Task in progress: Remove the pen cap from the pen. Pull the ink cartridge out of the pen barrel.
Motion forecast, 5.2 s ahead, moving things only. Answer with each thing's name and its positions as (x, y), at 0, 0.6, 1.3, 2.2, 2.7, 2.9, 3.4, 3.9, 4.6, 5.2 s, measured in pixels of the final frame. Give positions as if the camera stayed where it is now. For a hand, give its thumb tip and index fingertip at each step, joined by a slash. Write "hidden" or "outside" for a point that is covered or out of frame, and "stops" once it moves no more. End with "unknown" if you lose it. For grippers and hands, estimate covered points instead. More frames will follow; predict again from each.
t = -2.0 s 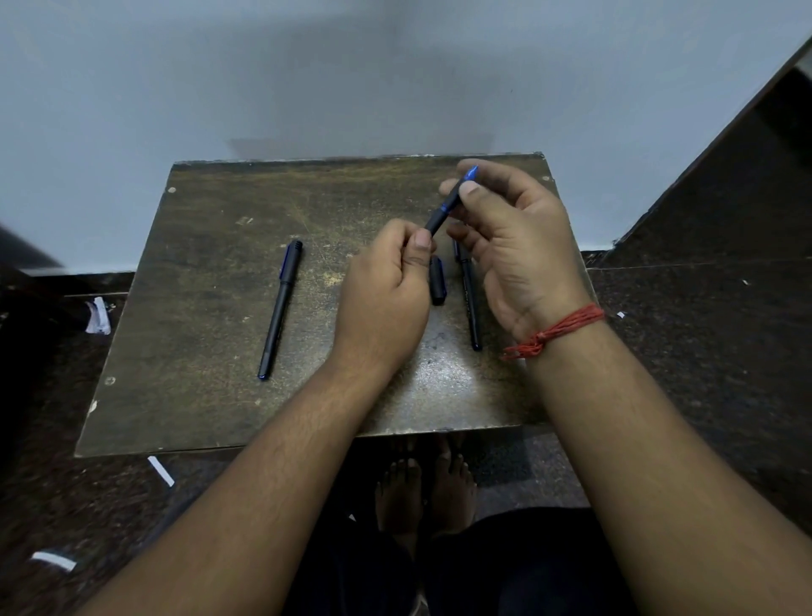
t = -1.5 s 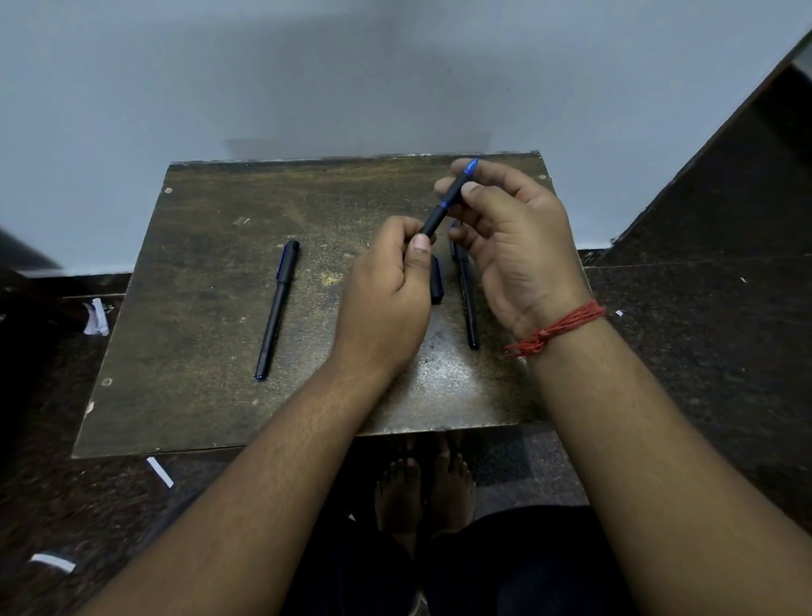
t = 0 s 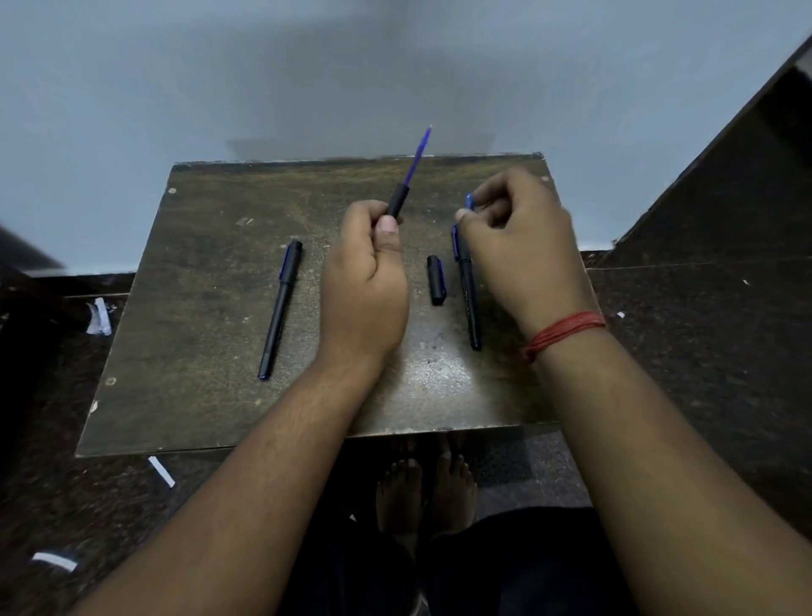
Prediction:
black pen barrel: (391, 213) (383, 211) (422, 232) (409, 222) (407, 219) (379, 206) (317, 195) (319, 195) (359, 203) (417, 231)
black pen grip with blue tip: (469, 210) (449, 276) stops
blue ink cartridge: (417, 156) (394, 154) (452, 182) (516, 255) (511, 274) (499, 267) stops
blue ink cartridge: hidden hidden hidden hidden hidden (391, 339) (391, 339) (375, 277) (399, 252) (514, 181)
left hand: (384, 217)/(398, 225) (375, 215)/(392, 223) (417, 231)/(426, 237) (401, 224)/(417, 232) (398, 223)/(414, 232) (368, 209)/(386, 221) (308, 197)/(333, 203) (311, 200)/(334, 205) (350, 204)/(371, 216) (412, 235)/(420, 242)
right hand: (463, 211)/(475, 205) (458, 208)/(458, 213) (441, 192)/(438, 210) (502, 216)/(512, 229) (497, 224)/(510, 232) (490, 215)/(499, 222) (388, 266)/(395, 263) (387, 272)/(398, 269) (400, 240)/(411, 245) (513, 181)/(516, 172)

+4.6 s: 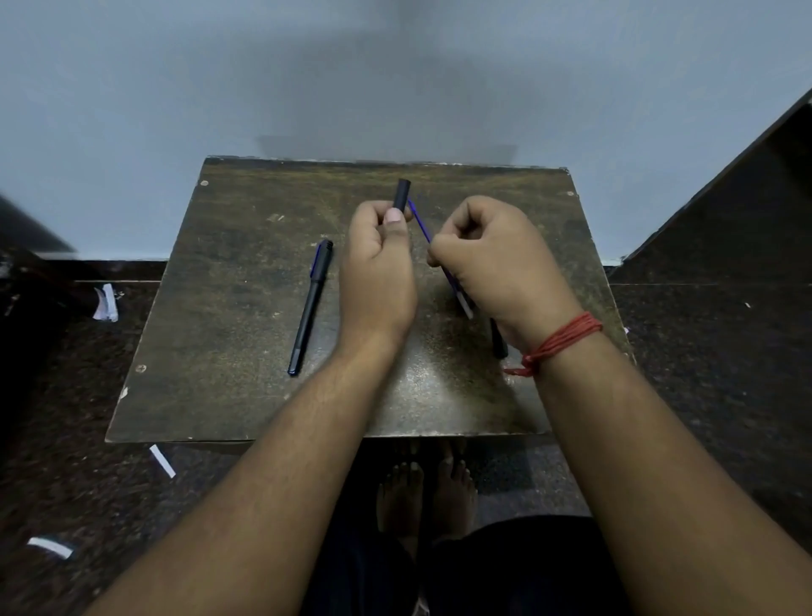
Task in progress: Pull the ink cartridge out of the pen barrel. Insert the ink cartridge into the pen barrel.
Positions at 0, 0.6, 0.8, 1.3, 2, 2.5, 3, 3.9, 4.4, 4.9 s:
black pen barrel: (398, 207) (452, 238) (454, 240) (457, 241) (463, 244) (463, 243) (429, 224) (433, 225) (465, 243) (469, 246)
black pen grip with blue tip: (485, 285) (485, 285) (485, 285) (485, 285) (485, 285) (485, 285) (485, 285) (510, 223) (572, 182) (562, 182)
blue ink cartridge: (439, 258) (554, 195) (548, 197) (552, 192) (552, 192) (512, 207) (461, 181) (465, 181) (509, 205) (514, 212)
left hand: (390, 208)/(409, 221) (446, 242)/(454, 249) (450, 245)/(458, 251) (452, 245)/(460, 253) (458, 247)/(466, 254) (458, 248)/(463, 253) (425, 231)/(432, 240) (427, 231)/(436, 237) (460, 249)/(463, 254) (465, 253)/(465, 256)
right hand: (436, 246)/(446, 251) (547, 195)/(552, 186) (539, 193)/(544, 186) (540, 192)/(542, 183) (541, 194)/(542, 180) (529, 179)/(510, 192) (482, 230)/(493, 242) (509, 202)/(507, 224) (576, 180)/(580, 175) (564, 181)/(569, 175)

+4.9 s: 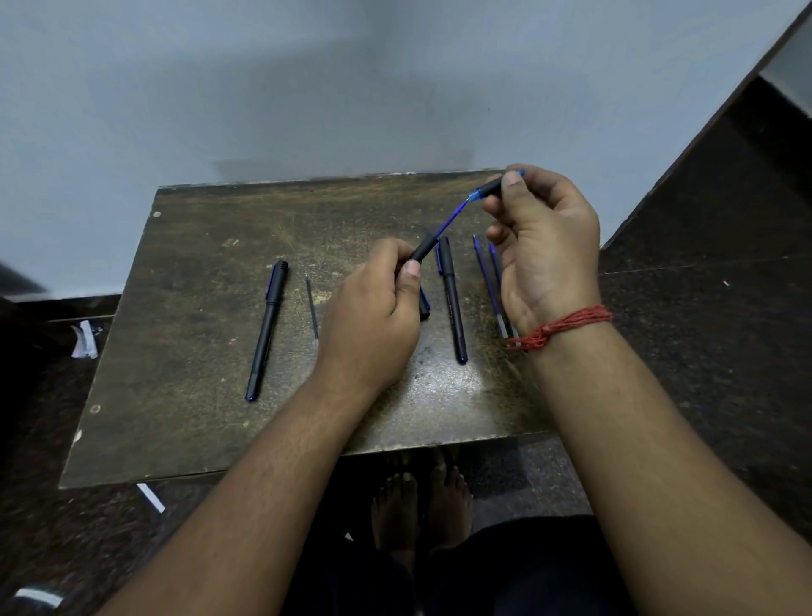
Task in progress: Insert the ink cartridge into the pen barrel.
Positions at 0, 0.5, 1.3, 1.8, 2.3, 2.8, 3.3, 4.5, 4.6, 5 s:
black pen grip with blue tip: (495, 185) (480, 189) (442, 210) (441, 206) (443, 207) stops
right hand: (505, 182)/(509, 176) (489, 191)/(484, 176) (435, 201)/(443, 207) (445, 197)/(440, 192) (444, 196)/(443, 192) (442, 197)/(448, 204) (440, 199)/(443, 199) (445, 197)/(451, 200) (450, 195)/(445, 196) (450, 200)/(443, 202)

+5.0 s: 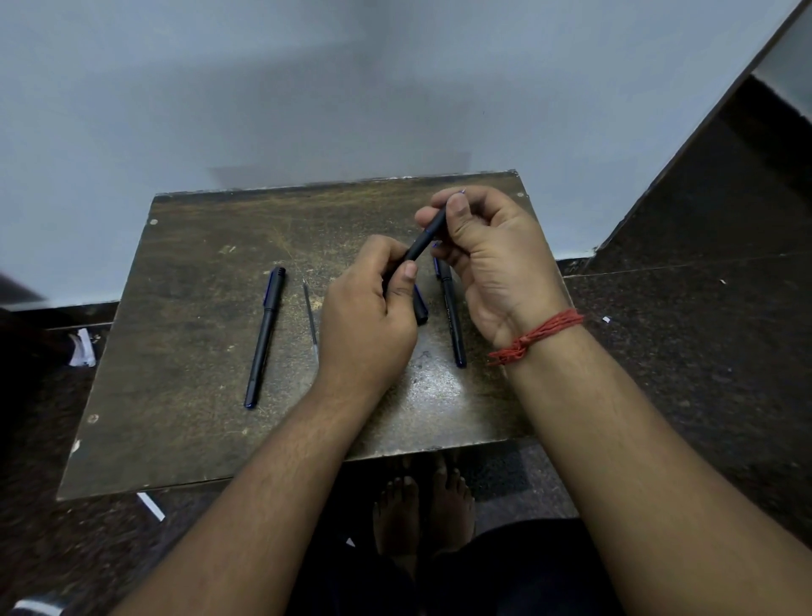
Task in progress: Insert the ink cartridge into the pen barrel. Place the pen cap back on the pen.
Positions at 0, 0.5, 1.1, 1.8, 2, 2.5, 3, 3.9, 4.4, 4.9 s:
black pen barrel: (411, 255) (363, 244) (348, 241) (399, 257) (407, 262) (407, 262) (401, 245) (427, 303) (425, 316) (428, 333)
black pen grip with blue tip: (441, 217) (392, 199) (373, 199) (429, 218) (438, 225) hidden hidden hidden hidden hidden
black pen cap with blue clip: (420, 305) (420, 305) (398, 286) (491, 191) (487, 191) (441, 218) (429, 192) (404, 251) (401, 260) (408, 266)
left hand: (408, 264)/(410, 268) (366, 245)/(370, 251) (351, 245)/(354, 249) (384, 253)/(403, 275) (392, 257)/(408, 280) (394, 259)/(408, 281) (389, 250)/(399, 268) (336, 227)/(344, 236) (338, 228)/(344, 233) (322, 227)/(326, 231)
right hand: (446, 204)/(438, 207) (434, 216)/(429, 208) (400, 278)/(401, 269) (506, 187)/(504, 173) (506, 187)/(504, 173) (453, 210)/(445, 199) (419, 210)/(433, 168) (410, 259)/(434, 264) (414, 261)/(434, 267) (413, 245)/(440, 266)

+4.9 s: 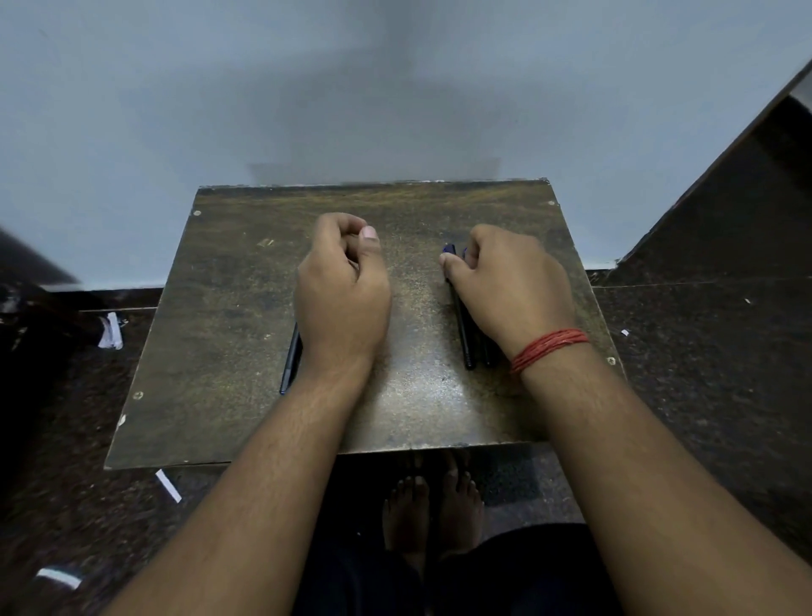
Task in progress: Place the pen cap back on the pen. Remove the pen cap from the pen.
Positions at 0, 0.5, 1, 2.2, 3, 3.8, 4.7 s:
black pen barrel: (293, 353) (293, 353) (293, 329) (432, 273) (412, 277) (339, 237) (404, 272)
black pen cap with blue clip: (312, 281) (312, 281) (310, 268) (455, 240) (438, 229) (418, 280) (427, 307)
black pen grip with blue tip: hidden hidden hidden hidden hidden (345, 193) (456, 244)
left hand: (364, 225)/(367, 230) (288, 254)/(282, 259) (310, 263)/(295, 275) (446, 251)/(460, 272) (423, 249)/(453, 274) (338, 220)/(363, 206) (424, 262)/(436, 257)
right hand: (448, 247)/(474, 269) (446, 251)/(469, 279) (434, 256)/(456, 279) (458, 213)/(451, 236) (435, 221)/(431, 226) (402, 276)/(427, 261) (444, 231)/(452, 242)

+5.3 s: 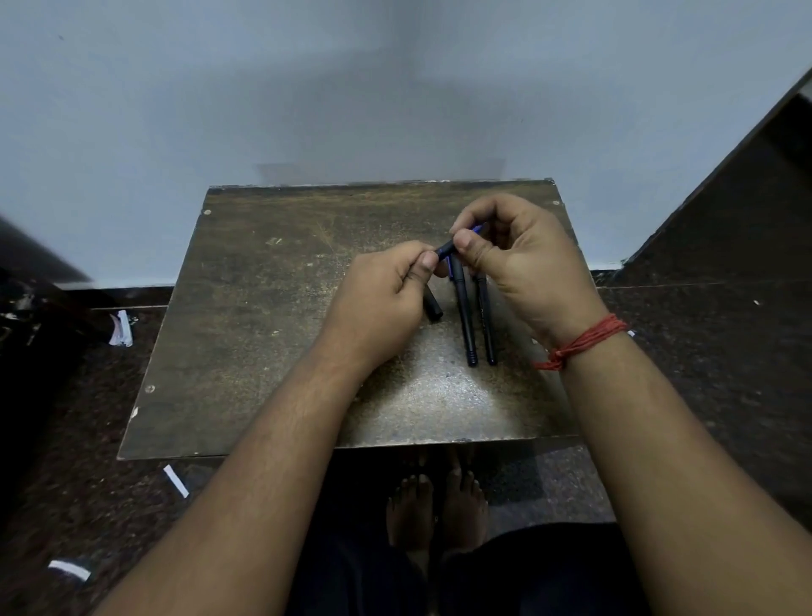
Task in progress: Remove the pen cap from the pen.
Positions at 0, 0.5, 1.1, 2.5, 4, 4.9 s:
black pen barrel: (417, 264) (416, 266) (419, 266) (419, 264) (384, 241) (422, 246)
black pen grip with blue tip: (459, 241) (455, 238) (458, 237) (455, 235) (464, 239) (440, 291)
blue ink cartridge: hidden hidden hidden hidden (409, 198) (459, 209)
left hand: (429, 251)/(441, 271) (426, 253)/(441, 268) (428, 253)/(442, 268) (424, 253)/(439, 270) (383, 230)/(401, 223) (419, 242)/(438, 232)
right hand: (454, 240)/(456, 231) (448, 241)/(452, 224) (444, 232)/(458, 221) (459, 241)/(460, 211) (459, 236)/(476, 216) (441, 218)/(441, 233)

